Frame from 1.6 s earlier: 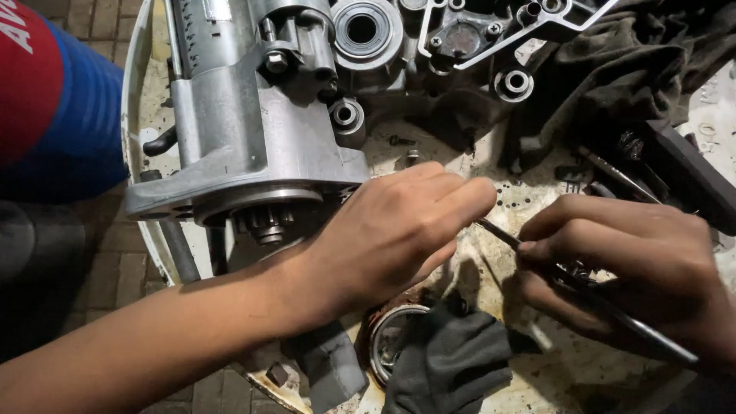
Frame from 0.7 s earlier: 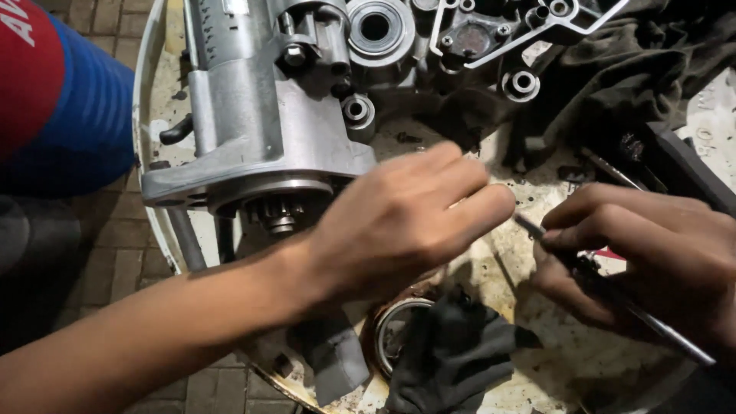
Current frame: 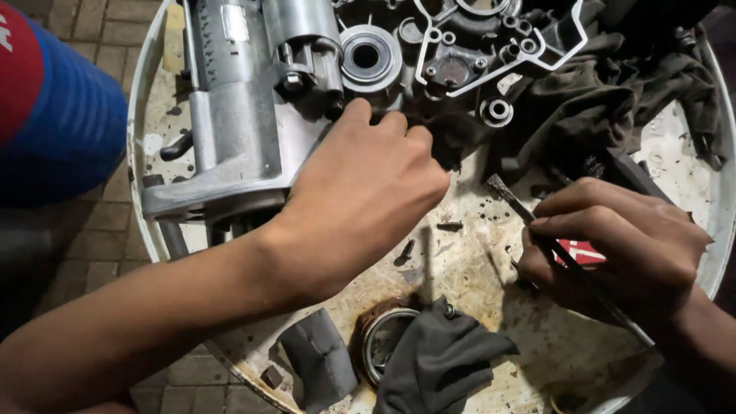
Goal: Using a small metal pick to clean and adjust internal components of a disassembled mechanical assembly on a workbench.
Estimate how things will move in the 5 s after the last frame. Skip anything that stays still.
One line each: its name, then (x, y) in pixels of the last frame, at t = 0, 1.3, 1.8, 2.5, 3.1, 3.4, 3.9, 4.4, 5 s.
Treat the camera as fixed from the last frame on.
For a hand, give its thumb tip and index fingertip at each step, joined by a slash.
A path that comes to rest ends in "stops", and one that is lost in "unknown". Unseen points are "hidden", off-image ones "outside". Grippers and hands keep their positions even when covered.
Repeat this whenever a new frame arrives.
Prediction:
long thin metal pick: (572, 262) (559, 270) (556, 271) (566, 277) (569, 271) (568, 279) (564, 278) (563, 278) (569, 272)
left hand: (402, 187)/(390, 194) (434, 206)/(426, 224) (444, 216)/(426, 230) (452, 217)/(426, 230) (445, 217)/(425, 226) (455, 223)/(434, 213) (453, 220)/(426, 221) (439, 212)/(423, 218) (447, 207)/(429, 222)
right hand: (517, 227)/(541, 233) (498, 249)/(526, 248) (493, 250)/(526, 256) (495, 252)/(533, 262) (497, 250)/(527, 255) (494, 256)/(519, 259) (499, 255)/(540, 265) (504, 248)/(545, 259) (502, 251)/(519, 260)

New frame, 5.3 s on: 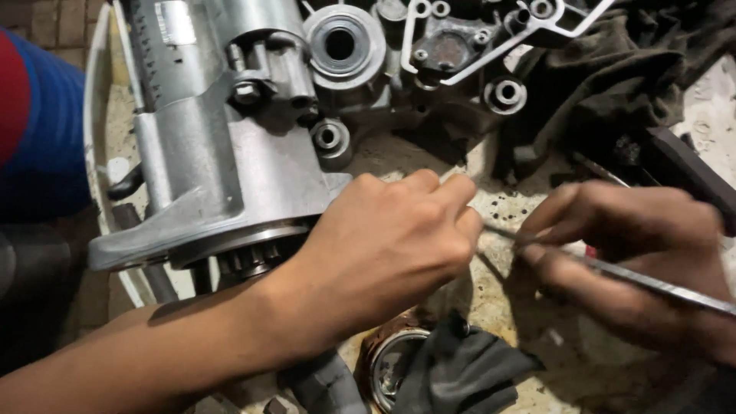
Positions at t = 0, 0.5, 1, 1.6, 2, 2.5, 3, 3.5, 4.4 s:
long thin metal pick: (607, 268) (607, 273) (608, 245) (605, 231) (608, 237) (606, 246) (609, 274) (631, 292) (616, 285)
left hand: (455, 221)/(436, 234) (458, 221)/(434, 232) (463, 220)/(433, 230) (459, 218)/(434, 231) (461, 219)/(436, 229) (462, 221)/(437, 228) (460, 227)/(436, 225) (434, 173)/(463, 144) (442, 217)/(447, 215)
right hand: (525, 254)/(543, 263) (522, 254)/(563, 271) (530, 236)/(562, 248) (524, 227)/(569, 243) (526, 228)/(574, 244) (523, 240)/(565, 254) (518, 265)/(569, 278) (542, 250)/(585, 262) (537, 262)/(552, 258)

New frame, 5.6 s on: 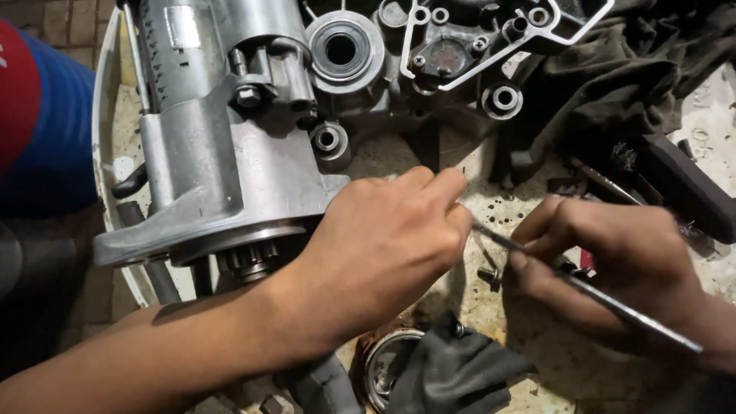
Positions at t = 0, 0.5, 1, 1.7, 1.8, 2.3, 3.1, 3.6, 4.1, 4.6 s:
long thin metal pick: (585, 287) (587, 284) (582, 264) (596, 270) (595, 274) (597, 268) (598, 276) (593, 271) (591, 286) (601, 268)
left hand: (452, 224)/(425, 235) (451, 224)/(432, 240) (443, 217)/(424, 234) (457, 218)/(430, 235) (460, 219)/(430, 236) (453, 221)/(429, 241) (453, 227)/(429, 245) (449, 222)/(427, 234) (449, 211)/(434, 221) (456, 224)/(425, 240)
right hand: (512, 259)/(537, 269) (513, 262)/(516, 255) (509, 244)/(542, 254) (516, 247)/(551, 257) (512, 250)/(555, 259) (514, 245)/(554, 264) (513, 260)/(548, 273) (516, 248)/(558, 259) (514, 263)/(529, 265) (523, 241)/(564, 252)

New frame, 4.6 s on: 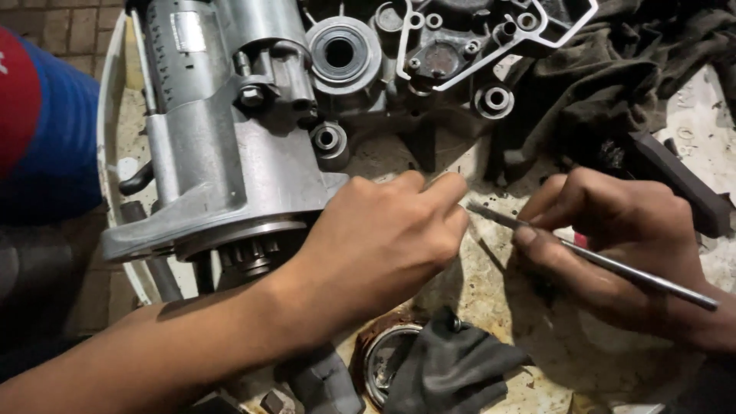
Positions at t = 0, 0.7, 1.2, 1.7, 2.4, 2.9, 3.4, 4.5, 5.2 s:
long thin metal pick: (591, 256) (578, 288) (581, 266) (586, 271) (584, 267) (579, 271) (587, 261) (561, 310) (566, 301)
right hand: (517, 233)/(556, 243) (507, 270)/(530, 279) (506, 244)/(536, 247) (512, 248)/(532, 256) (512, 243)/(537, 248) (504, 248)/(538, 258) (514, 228)/(540, 239) (494, 276)/(530, 284) (499, 249)/(526, 273)

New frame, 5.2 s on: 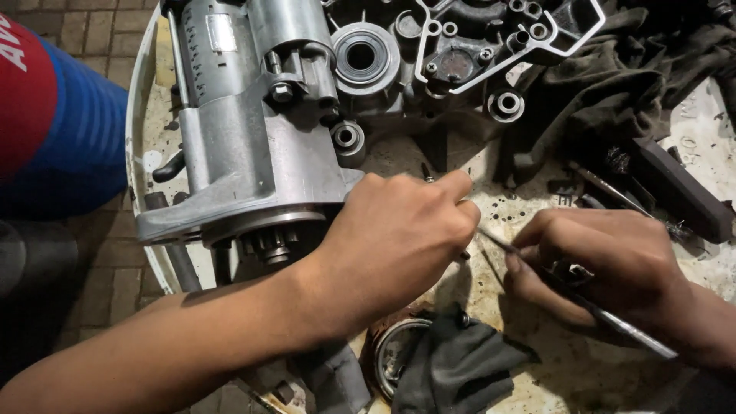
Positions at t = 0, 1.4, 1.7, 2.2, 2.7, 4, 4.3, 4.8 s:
long thin metal pick: (575, 296) (583, 290) (597, 288) (603, 295) (612, 294) (612, 252) (606, 274) (586, 290)
left hand: (457, 213)/(441, 230) (461, 207)/(444, 224) (450, 214)/(451, 219) (457, 209)/(448, 219) (450, 206)/(443, 220) (455, 208)/(458, 213) (455, 216)/(456, 225) (450, 216)/(449, 225)
right hand: (510, 246)/(536, 269) (516, 253)/(546, 262) (524, 246)/(553, 258) (531, 250)/(574, 265) (541, 245)/(577, 258) (545, 223)/(552, 230) (531, 248)/(545, 251) (535, 258)/(569, 266)

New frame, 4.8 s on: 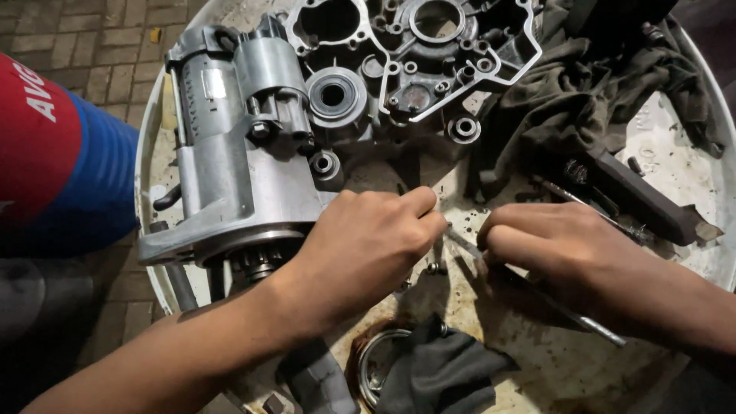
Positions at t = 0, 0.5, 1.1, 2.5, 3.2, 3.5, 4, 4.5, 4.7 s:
long thin metal pick: (534, 289) (531, 295) (538, 288) (531, 297) (544, 297) (549, 301) (550, 287) (550, 296) (543, 294)
left hand: (416, 229)/(416, 237) (415, 230)/(416, 239) (419, 229)/(420, 237) (413, 228)/(416, 235) (417, 232)/(418, 241) (435, 232)/(428, 240) stops
right hand: (489, 262)/(518, 267) (487, 267)/(515, 274) (486, 261)/(501, 259) (478, 270)/(508, 281) (488, 272)/(523, 280) (488, 278)/(526, 287) (495, 263)/(519, 261) (486, 279)/(528, 281) (488, 277)/(523, 276)

